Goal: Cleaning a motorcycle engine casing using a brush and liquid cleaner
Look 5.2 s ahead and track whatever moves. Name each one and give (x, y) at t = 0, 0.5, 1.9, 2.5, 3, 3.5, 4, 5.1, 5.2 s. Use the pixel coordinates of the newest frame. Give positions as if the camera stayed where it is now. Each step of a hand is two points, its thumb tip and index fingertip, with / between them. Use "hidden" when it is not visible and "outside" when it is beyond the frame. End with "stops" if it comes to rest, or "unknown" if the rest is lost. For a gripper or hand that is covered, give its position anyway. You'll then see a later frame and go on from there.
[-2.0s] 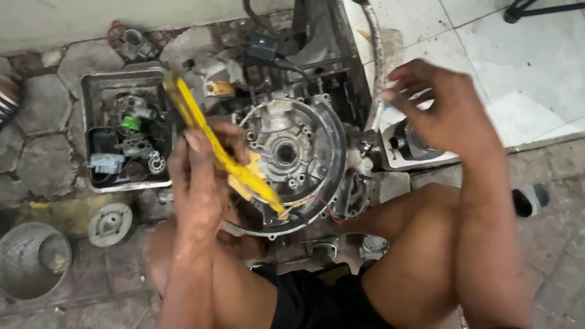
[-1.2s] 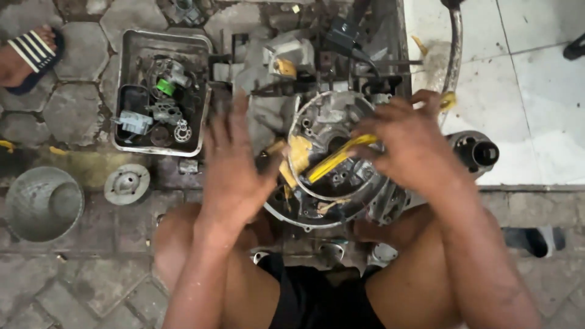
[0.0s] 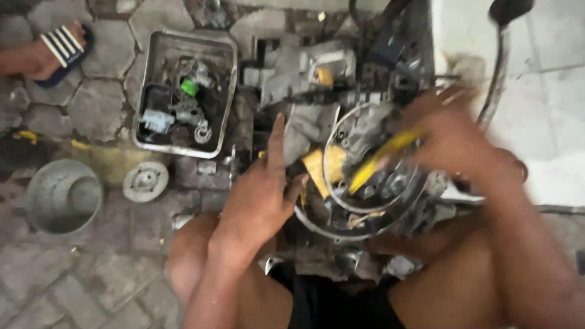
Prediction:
yellow long-handled brush: (409, 137) (448, 142) (435, 210) (487, 177) (492, 156) (482, 145) (463, 113) (460, 109) (481, 87)
left hand: (307, 175)/(280, 112) (297, 179)/(276, 112) (298, 189)/(276, 119) (298, 187)/(277, 119) (297, 184)/(276, 120) (298, 184)/(273, 123) (294, 192)/(273, 126) stops
right hand: (391, 157)/(396, 137) (411, 162)/(434, 132) (372, 205)/(419, 235) (427, 188)/(463, 187) (477, 155)/(491, 146) (462, 155)/(457, 144) (411, 143)/(451, 126) (447, 92)/(448, 106) (449, 84)/(456, 87)

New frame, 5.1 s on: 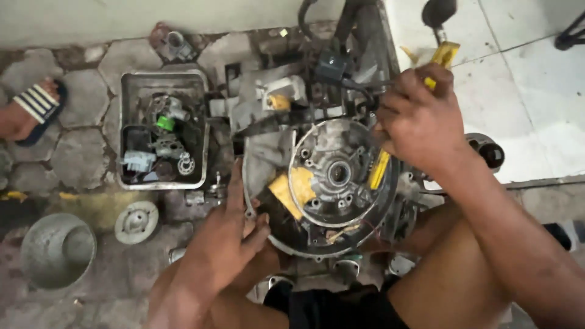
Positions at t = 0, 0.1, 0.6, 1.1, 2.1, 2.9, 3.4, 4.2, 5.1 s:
yellow long-handled brush: (409, 114) (424, 91) (429, 93) (414, 79) (407, 85) (418, 76) (402, 75) (398, 76) (406, 97)
left hand: (267, 225)/(238, 161) (267, 224)/(236, 161) (269, 222)/(239, 160) (269, 221)/(242, 161) (268, 212)/(238, 159) (269, 204)/(239, 153) (263, 212)/(239, 157) stops
right hand: (394, 100)/(398, 112) (394, 93)/(402, 94) (405, 89)/(416, 86) (393, 59)/(395, 73) (388, 70)/(396, 81) (403, 56)/(405, 74) (387, 57)/(394, 78) (383, 56)/(390, 78) (390, 79)/(405, 86)

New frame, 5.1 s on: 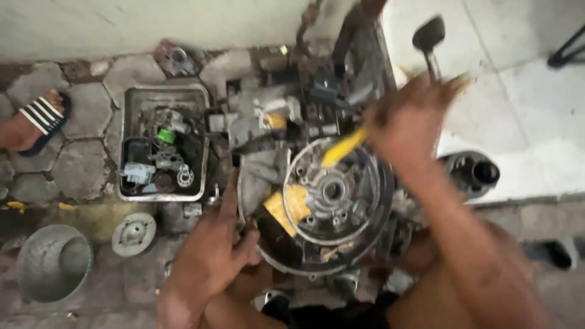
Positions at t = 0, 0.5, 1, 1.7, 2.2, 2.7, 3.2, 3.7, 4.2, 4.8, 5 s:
yellow long-handled brush: (393, 119) (375, 134) (387, 108) (354, 141) (393, 106) (370, 121) (373, 135) (305, 175) (288, 144) (290, 151) (285, 132)
left hand: (254, 230)/(233, 170) (257, 227)/(232, 173) (249, 234)/(222, 180) (243, 232)/(221, 177) (247, 229)/(220, 180) (260, 221)/(238, 196) (263, 216)/(227, 179) (271, 213)/(241, 178) (266, 207)/(243, 170) (260, 212)/(241, 175) (260, 226)/(238, 184)
right hand: (377, 101)/(392, 108) (370, 112)/(376, 125) (373, 94)/(381, 114) (359, 113)/(364, 125) (378, 89)/(383, 107) (352, 94)/(368, 115) (361, 114)/(368, 142) (279, 175)/(288, 176) (266, 151)/(276, 142) (270, 145)/(280, 143) (262, 129)/(274, 125)

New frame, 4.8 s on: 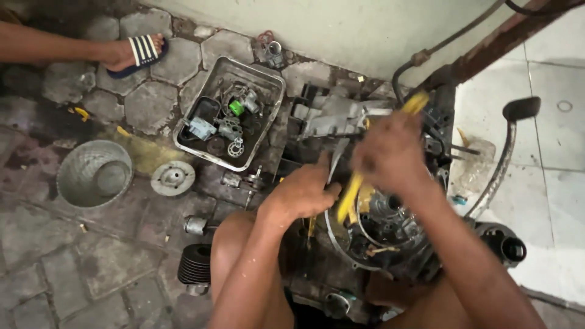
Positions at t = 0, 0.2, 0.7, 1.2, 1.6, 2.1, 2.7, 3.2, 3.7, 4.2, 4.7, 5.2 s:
yellow long-handled brush: (378, 155) (385, 137) (383, 125) (420, 127) (417, 134) (391, 135) (374, 133) (378, 133) (390, 128) (401, 131) (412, 134) (404, 132)
left hand: (345, 190)/(328, 158) (348, 198)/(327, 163) (353, 194)/(332, 161) (352, 193)/(332, 160) (353, 186)/(336, 151) (350, 178)/(334, 146) (353, 183)/(335, 145) (367, 185)/(338, 146) (371, 192)/(344, 145) (373, 191)/(347, 136) (370, 193)/(352, 144) (368, 189)/(342, 142)
right hand: (363, 143)/(372, 145) (367, 127)/(378, 128) (361, 123)/(373, 121) (399, 119)/(407, 121) (399, 122)/(406, 127) (368, 135)/(385, 134) (366, 145)/(366, 138) (370, 147)/(367, 137) (377, 144)/(378, 134) (389, 142)/(392, 131) (387, 152)/(400, 123) (378, 126)/(391, 135)

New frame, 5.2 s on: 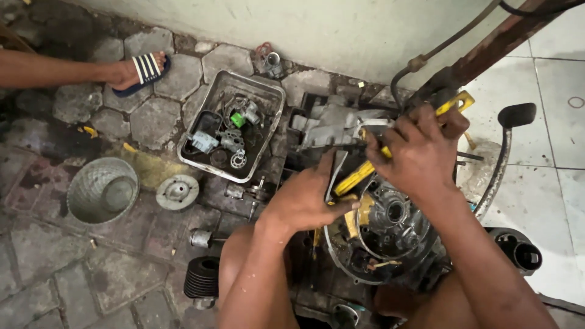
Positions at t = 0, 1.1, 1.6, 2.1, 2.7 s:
left hand: (365, 203)/(338, 155) (352, 201)/(337, 157) (354, 209)/(335, 160) (346, 207)/(335, 149) (349, 202)/(339, 151)
right hand: (375, 137)/(388, 146) (378, 131)/(387, 138) (378, 133)/(387, 139) (397, 129)/(400, 137) (379, 136)/(383, 142)

